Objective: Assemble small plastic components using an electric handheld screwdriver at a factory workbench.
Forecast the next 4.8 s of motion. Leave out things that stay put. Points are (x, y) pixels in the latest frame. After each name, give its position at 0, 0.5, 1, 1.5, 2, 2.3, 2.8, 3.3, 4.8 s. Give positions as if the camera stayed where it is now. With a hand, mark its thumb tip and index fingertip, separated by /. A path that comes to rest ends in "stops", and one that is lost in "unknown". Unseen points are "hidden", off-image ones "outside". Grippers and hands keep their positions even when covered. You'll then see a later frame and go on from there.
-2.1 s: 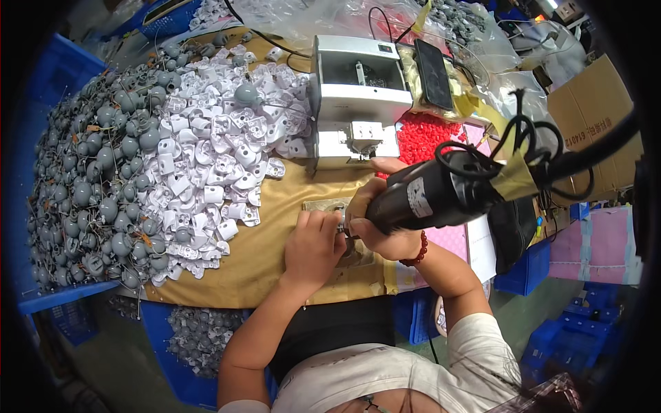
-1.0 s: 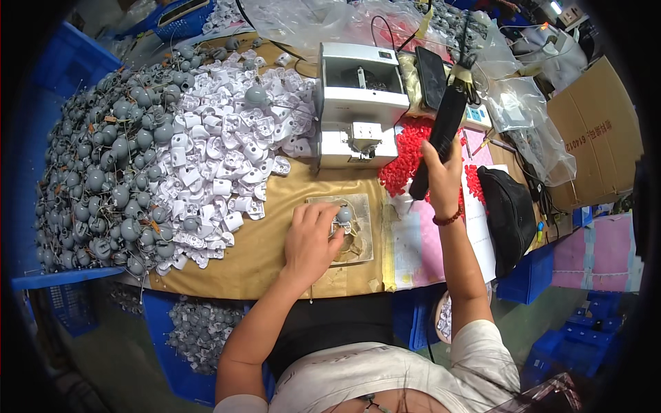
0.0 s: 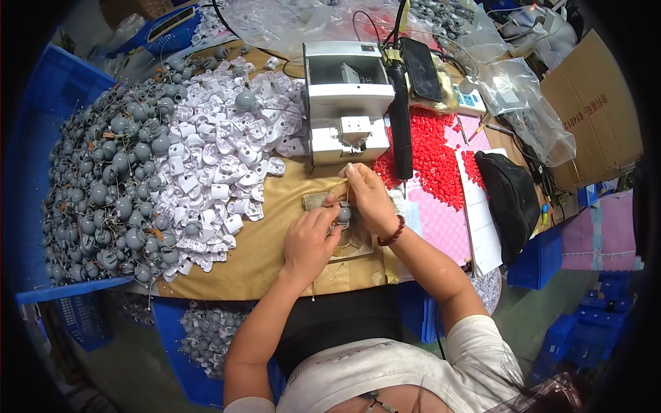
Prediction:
grey ball part with cord: (246, 101) (246, 101) (246, 101) (246, 101) (240, 90) (299, 191) (318, 256) (320, 257) (358, 212)
white plastic shell: hidden hidden (304, 202) (334, 221) stops
left hand: (336, 230)/(335, 212) (255, 308)/(256, 293) (302, 208)/(309, 192) (314, 203)/(310, 176) (237, 101)/(248, 79) (265, 238)/(323, 229) (324, 263)/(326, 254) (328, 260)/(328, 249) (327, 244)/(333, 223)
right hand: (349, 167)/(337, 176) (394, 197)/(391, 191) (395, 193)/(389, 183) (349, 230)/(345, 223) (347, 235)/(338, 219) (340, 224)/(339, 168) (359, 245)/(349, 239) (349, 237)/(336, 221) (360, 220)/(354, 205)

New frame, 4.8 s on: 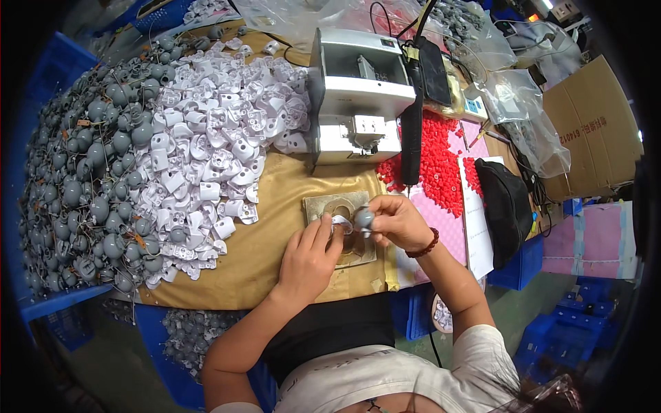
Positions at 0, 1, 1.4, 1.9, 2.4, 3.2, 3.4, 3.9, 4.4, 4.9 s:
black electric screwdriver: (412, 126) (413, 124) (506, 95) (409, 89) (433, 165) (423, 212) (439, 136) (417, 132) stops
grey ball part with cord: (364, 218) (342, 214) (343, 213) (343, 217) (343, 220) (340, 217) (340, 216) (345, 223) (346, 220) (282, 301)
left hand: (329, 251)/(336, 228) (336, 235)/(338, 215) (337, 234)/(337, 214) (337, 233)/(336, 214) (338, 233)/(339, 213) (338, 233)/(335, 213) (337, 233)/(333, 212) (338, 238)/(339, 221) (340, 237)/(340, 220) (284, 310)/(286, 294)
right hand: (368, 228)/(360, 211) (402, 144)/(420, 120) (416, 99)/(466, 46) (350, 139)/(367, 104) (345, 210)/(354, 202) (336, 230)/(345, 203) (377, 168)/(393, 140) (353, 218)/(353, 205) (346, 179)/(339, 184) (393, 194)/(386, 189)

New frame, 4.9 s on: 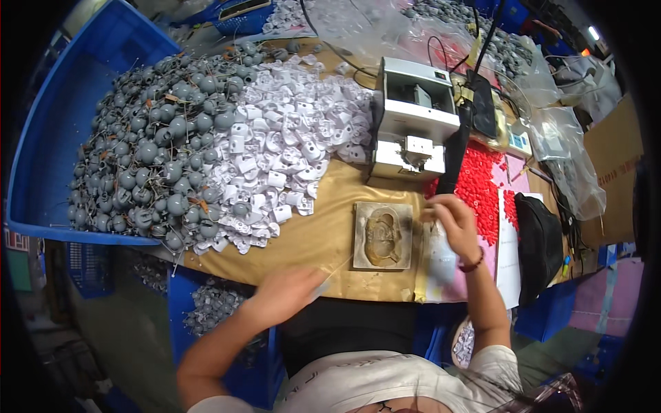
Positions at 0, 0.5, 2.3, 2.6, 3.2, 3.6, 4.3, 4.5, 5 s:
grey ball part with cord: hidden hidden (165, 102) (282, 128) (358, 295) (359, 266) (418, 232) (412, 219) (421, 230)
white plastic shell: hidden (277, 172) (383, 230) stops
left hand: (316, 299)/(321, 284) (275, 190)/(285, 178) (166, 98)/(164, 87) (250, 88)/(259, 81) (373, 264)/(383, 264) (356, 267)/(367, 249) (368, 259)/(380, 234) stops
right hand: (434, 210)/(428, 205) (469, 201)/(468, 193) (395, 243)/(399, 222) (423, 217)/(432, 193) (398, 257)/(389, 247) (391, 250)/(385, 237) (414, 247)/(403, 230) (409, 233)/(407, 213) (413, 233)/(409, 229)

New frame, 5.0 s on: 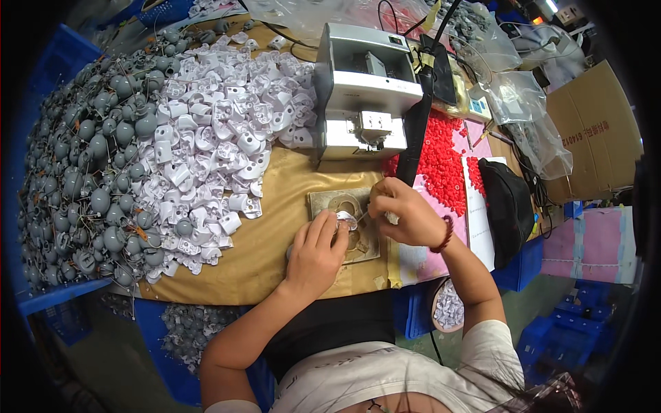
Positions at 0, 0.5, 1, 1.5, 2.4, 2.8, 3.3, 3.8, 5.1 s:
black electric screwdriver: (414, 134) (414, 134) (414, 134) (460, 132) (437, 140) (437, 163) (436, 226) (442, 146) (418, 126)
grey ball part with cord: (388, 214) (353, 217) (351, 211) (348, 212) (347, 214) (347, 216) (346, 215) (346, 211) (335, 241)
white plastic shell: (346, 220) (341, 222) (346, 223) (351, 224) (350, 223) hidden hidden hidden (326, 250)
left hand: (334, 250)/(343, 226) (334, 248)/(342, 228) (341, 231)/(344, 211) (340, 230)/(344, 212) (341, 231)/(344, 211) (343, 230)/(345, 210) (342, 231)/(345, 211) (343, 229)/(339, 206) (320, 258)/(323, 239)
right hand: (379, 219)/(375, 215) (358, 229)/(351, 216) (354, 217)/(351, 183) (428, 145)/(459, 122) (361, 185)/(376, 166) (357, 205)/(378, 146) (358, 228)/(372, 190) (384, 178)/(404, 134) (360, 199)/(350, 187)

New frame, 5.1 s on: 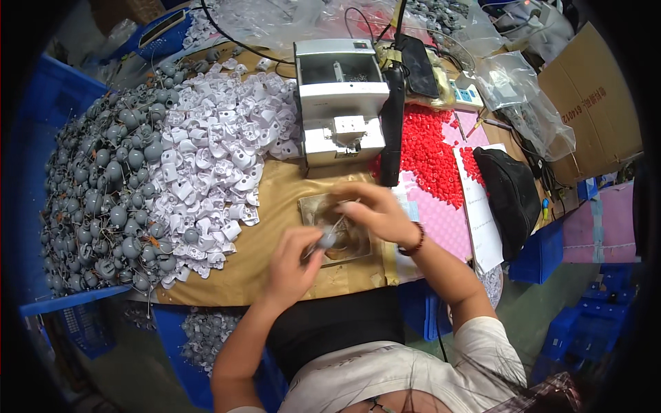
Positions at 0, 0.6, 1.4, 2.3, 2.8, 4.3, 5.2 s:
grey ball part with cord: hidden hidden hidden (139, 139) (119, 123) (276, 188) (275, 238)
white plastic shell: hidden (238, 212) (343, 230) (336, 223) stops
small red plastic piece: hidden (412, 182) (403, 192) (362, 211) (333, 223) stops
left hand: (314, 257)/(314, 238) (243, 234)/(247, 222) (338, 239)/(342, 222) (152, 140)/(145, 133) (94, 88)/(111, 95) (273, 158)/(272, 158) (172, 229)/(226, 246)
right hand: (347, 199)/(338, 189) (408, 188)/(408, 178) (404, 196)/(406, 189) (348, 234)/(338, 222) (359, 206)/(356, 182) (292, 217)/(284, 143) (328, 217)/(300, 203)

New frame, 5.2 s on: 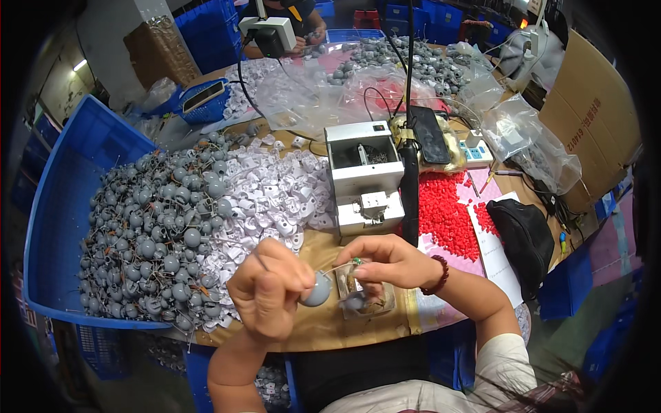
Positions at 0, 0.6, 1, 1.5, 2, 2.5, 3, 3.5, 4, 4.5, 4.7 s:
black electric screwdriver: (411, 196) (411, 196) (411, 196) (411, 196) (411, 196) (411, 196) (411, 196) (411, 196) (409, 188) (436, 185) (462, 175)
grey ball part with cord: (315, 289) (336, 297) (352, 314) (352, 302) (390, 282) (405, 278) (377, 277) (366, 274) stops
left hand: (254, 277)/(284, 291) (335, 310)/(338, 285) (350, 325)/(361, 308) (362, 316)/(360, 307) (356, 302)/(363, 283) (355, 300)/(362, 282) (357, 300)/(360, 284) (358, 301)/(360, 287) (363, 289)/(362, 273) stops
right hand: (353, 275)/(332, 266) (376, 280)/(358, 267) (375, 292)/(364, 283) (373, 300)/(373, 293) (397, 290)/(384, 276) (406, 287)/(401, 273) (382, 284)/(375, 263) (369, 283)/(363, 262) (397, 233)/(400, 209) (415, 194)/(438, 165) (415, 191)/(438, 145)

